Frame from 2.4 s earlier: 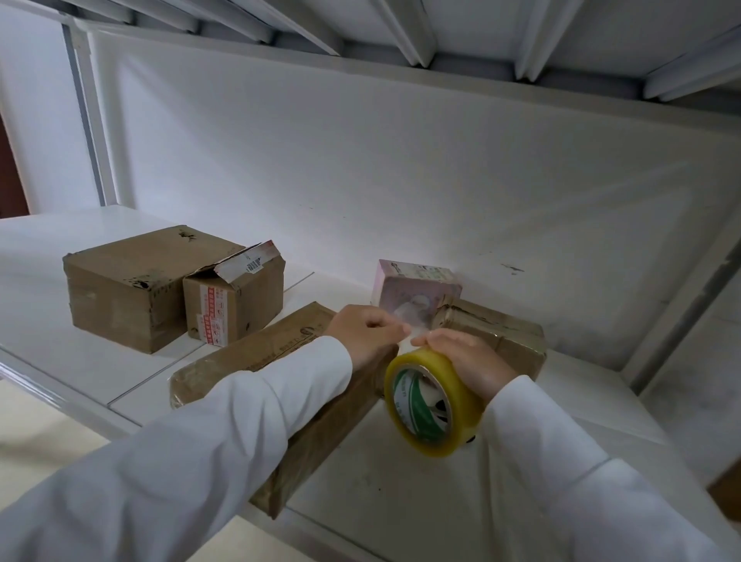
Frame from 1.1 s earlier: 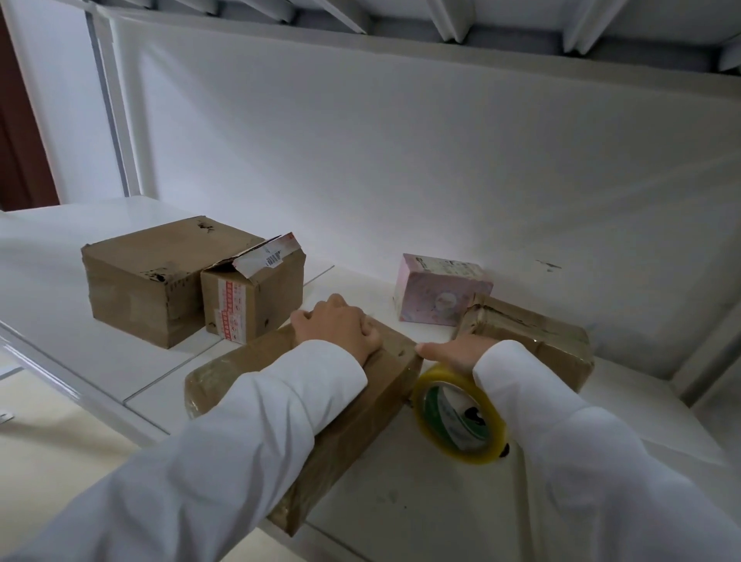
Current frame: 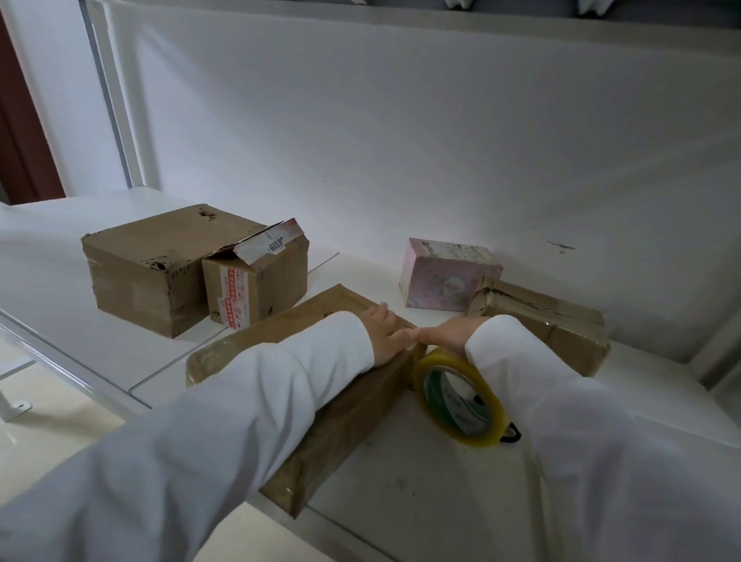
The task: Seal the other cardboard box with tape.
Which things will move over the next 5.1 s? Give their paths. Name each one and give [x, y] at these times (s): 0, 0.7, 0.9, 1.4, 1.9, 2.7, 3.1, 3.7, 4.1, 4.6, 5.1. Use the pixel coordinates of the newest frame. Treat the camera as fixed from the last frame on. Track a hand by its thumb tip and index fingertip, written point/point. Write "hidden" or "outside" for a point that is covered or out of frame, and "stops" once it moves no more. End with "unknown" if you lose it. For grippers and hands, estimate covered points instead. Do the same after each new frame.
long flat cardboard box with shipping label: [310, 394] [306, 393] [304, 390] [321, 386] [325, 389] [295, 340] [298, 315] [297, 310] [305, 307] stops
yellow roll of packing tape: [459, 399] [458, 397] [459, 397] [459, 398] [475, 393] [399, 217] [403, 230] [420, 308] [397, 318] [399, 323] [398, 326]
left hand: [412, 327]/[394, 306] [412, 333]/[403, 305] [418, 361]/[414, 318] [328, 319]/[300, 303] [307, 306]/[289, 316] [416, 285]/[371, 287] [361, 293]/[321, 234] [349, 288]/[357, 226] [359, 296]/[378, 240] [406, 266]/[369, 240] [396, 261]/[364, 237]
right hand: [406, 328]/[431, 337] [413, 327]/[432, 330] [409, 328]/[433, 331] [409, 327]/[442, 328] [439, 358]/[448, 355] [378, 159]/[363, 196] [388, 169]/[379, 207] [390, 246]/[401, 288] [397, 287]/[398, 302] [395, 286]/[392, 296] [394, 289]/[388, 310]

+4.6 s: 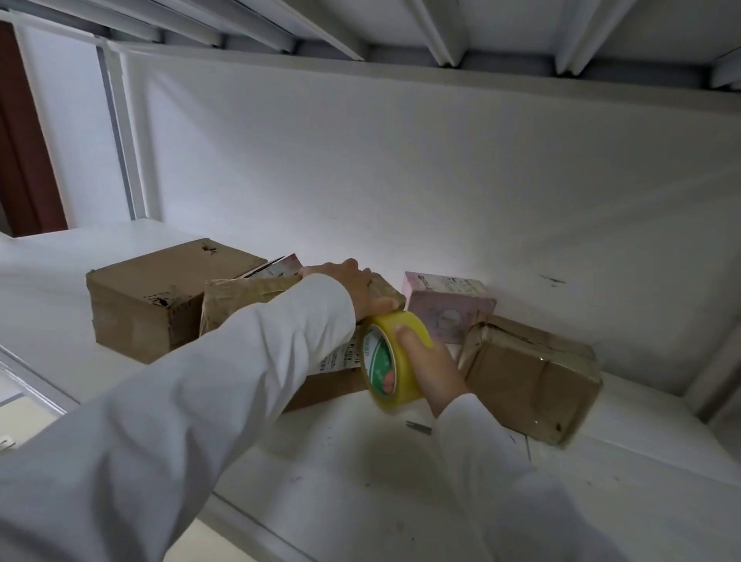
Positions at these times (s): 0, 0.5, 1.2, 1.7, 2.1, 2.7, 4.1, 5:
long flat cardboard box with shipping label: [307, 342] [303, 341] [301, 340] [301, 342] [313, 398] [315, 375] [312, 385] [311, 384]
yellow roll of packing tape: [396, 359] [396, 363] [390, 385] [388, 392] [441, 367] [410, 342] [409, 350] [435, 414]
left hand: [402, 302]/[366, 276] [393, 297]/[362, 274] [388, 290]/[360, 272] [397, 309]/[363, 272] [400, 294]/[364, 309] [360, 320]/[337, 281] [358, 347]/[327, 309] [343, 343]/[325, 308]
right hand: [392, 323]/[389, 332] [391, 326]/[386, 347] [388, 334]/[388, 358] [381, 344]/[380, 368] [413, 338]/[413, 338] [399, 318]/[394, 347] [375, 348]/[387, 342] [388, 376]/[423, 369]

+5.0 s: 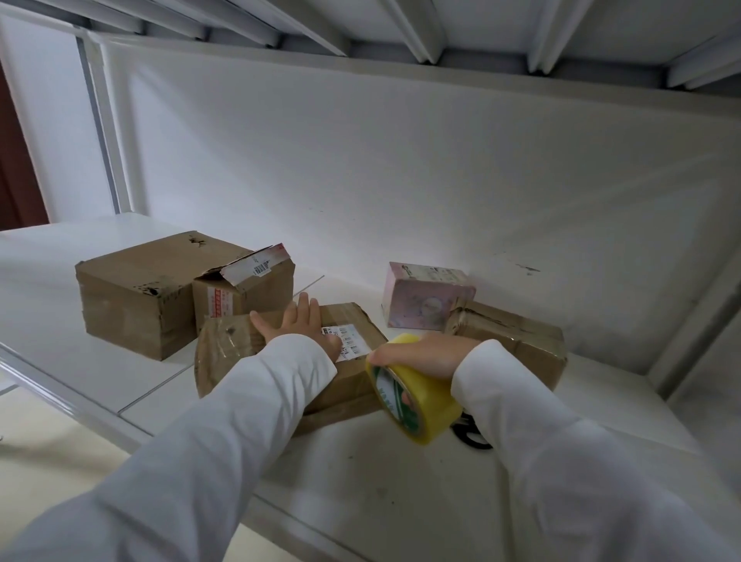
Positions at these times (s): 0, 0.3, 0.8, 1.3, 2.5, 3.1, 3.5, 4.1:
yellow roll of packing tape: [413, 390] [440, 418] [438, 426] [429, 429] [427, 416] [428, 283] [414, 295] [419, 351]
left hand: [329, 330]/[311, 297] [327, 328]/[310, 295] [326, 327]/[311, 296] [354, 329]/[360, 313] [365, 412]/[357, 346] [408, 355]/[392, 311] [377, 338]/[351, 295] [370, 327]/[348, 280]
right hand: [369, 355]/[403, 351] [388, 381]/[424, 377] [385, 387]/[421, 381] [387, 386]/[421, 381] [377, 358]/[401, 370] [419, 226]/[407, 261] [375, 236]/[372, 275] [375, 305]/[382, 337]

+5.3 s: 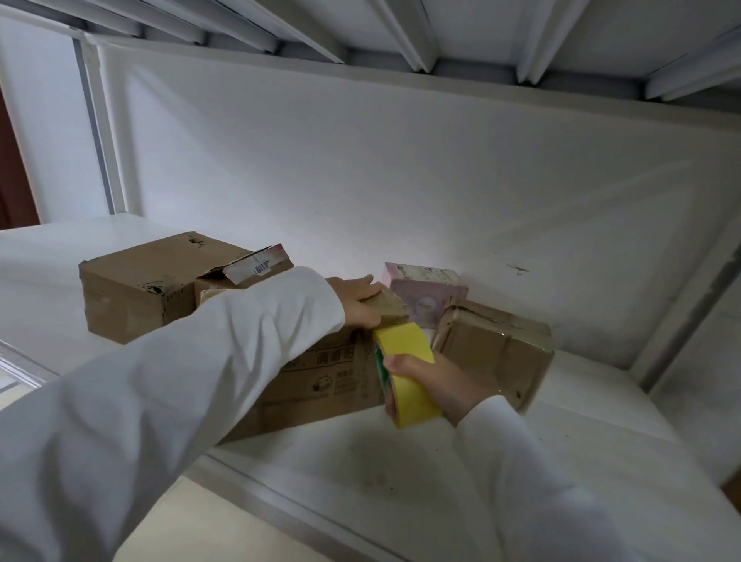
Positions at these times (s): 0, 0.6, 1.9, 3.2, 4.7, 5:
long flat cardboard box with shipping label: [303, 365] [304, 360] [303, 355] [302, 355] [323, 439] [328, 433]
yellow roll of packing tape: [408, 373] [403, 381] [398, 399] [396, 417] [447, 380] [464, 393]
left hand: [376, 319]/[382, 277] [404, 318]/[376, 279] [400, 324]/[369, 280] [398, 320]/[370, 282] [368, 340]/[338, 353] [369, 339]/[336, 349]
right hand: [377, 365]/[381, 385] [380, 365]/[376, 387] [379, 348]/[373, 374] [379, 348]/[374, 371] [407, 331]/[428, 359] [422, 350]/[440, 347]

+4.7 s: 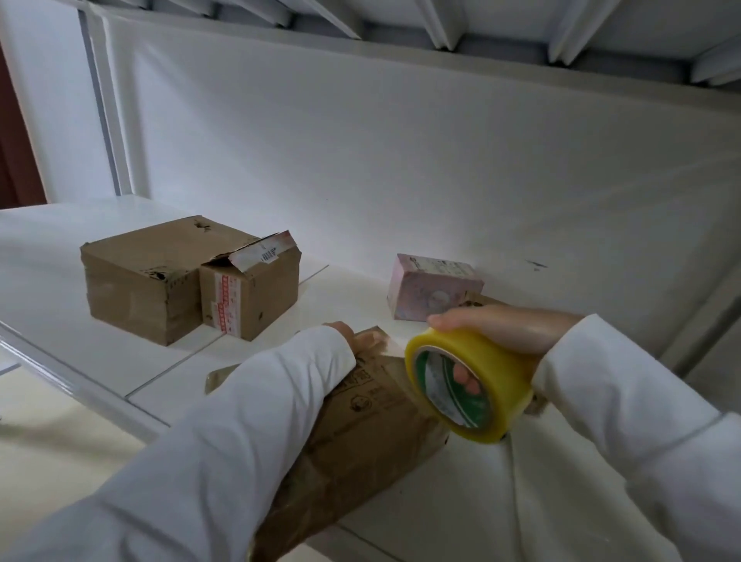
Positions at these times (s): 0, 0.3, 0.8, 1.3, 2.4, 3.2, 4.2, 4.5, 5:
long flat cardboard box with shipping label: [330, 435] [335, 429] [334, 429] [329, 429] [325, 430] [332, 429] [313, 322] [314, 323] [305, 321]
yellow roll of packing tape: [468, 385] [490, 402] [502, 461] [504, 461] [505, 461] [522, 429] [425, 380] [401, 361] [386, 368]
left hand: [378, 334]/[347, 346] [380, 333]/[345, 342] [380, 336]/[354, 324] [431, 379]/[401, 322] [395, 335]/[367, 324] [403, 427]/[382, 381] [368, 322]/[342, 258] [359, 314]/[351, 250] [384, 300]/[353, 253]
right hand: [425, 330]/[447, 360] [442, 352]/[460, 348] [453, 396]/[470, 407] [444, 415]/[467, 416] [459, 399]/[477, 412] [502, 354]/[474, 386] [394, 325]/[392, 346] [381, 324]/[374, 344] [375, 324]/[369, 344]

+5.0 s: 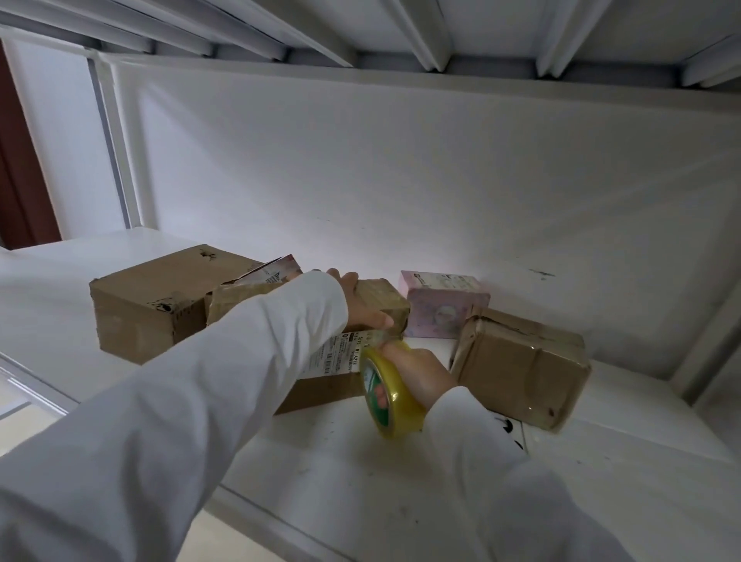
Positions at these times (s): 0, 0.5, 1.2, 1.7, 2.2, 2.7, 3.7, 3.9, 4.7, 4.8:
black-handled scissors: hidden hidden [477, 433] [490, 438] [493, 418] [466, 352] [454, 333] [484, 366] [468, 439] [468, 439]
right hand: [380, 345]/[375, 366] [387, 353]/[385, 375] [491, 446]/[494, 443] [502, 429]/[500, 435] [509, 435]/[518, 422] [465, 386]/[483, 367] [459, 369]/[468, 350] [479, 388]/[494, 379] [385, 334]/[384, 350] [383, 331]/[379, 345]

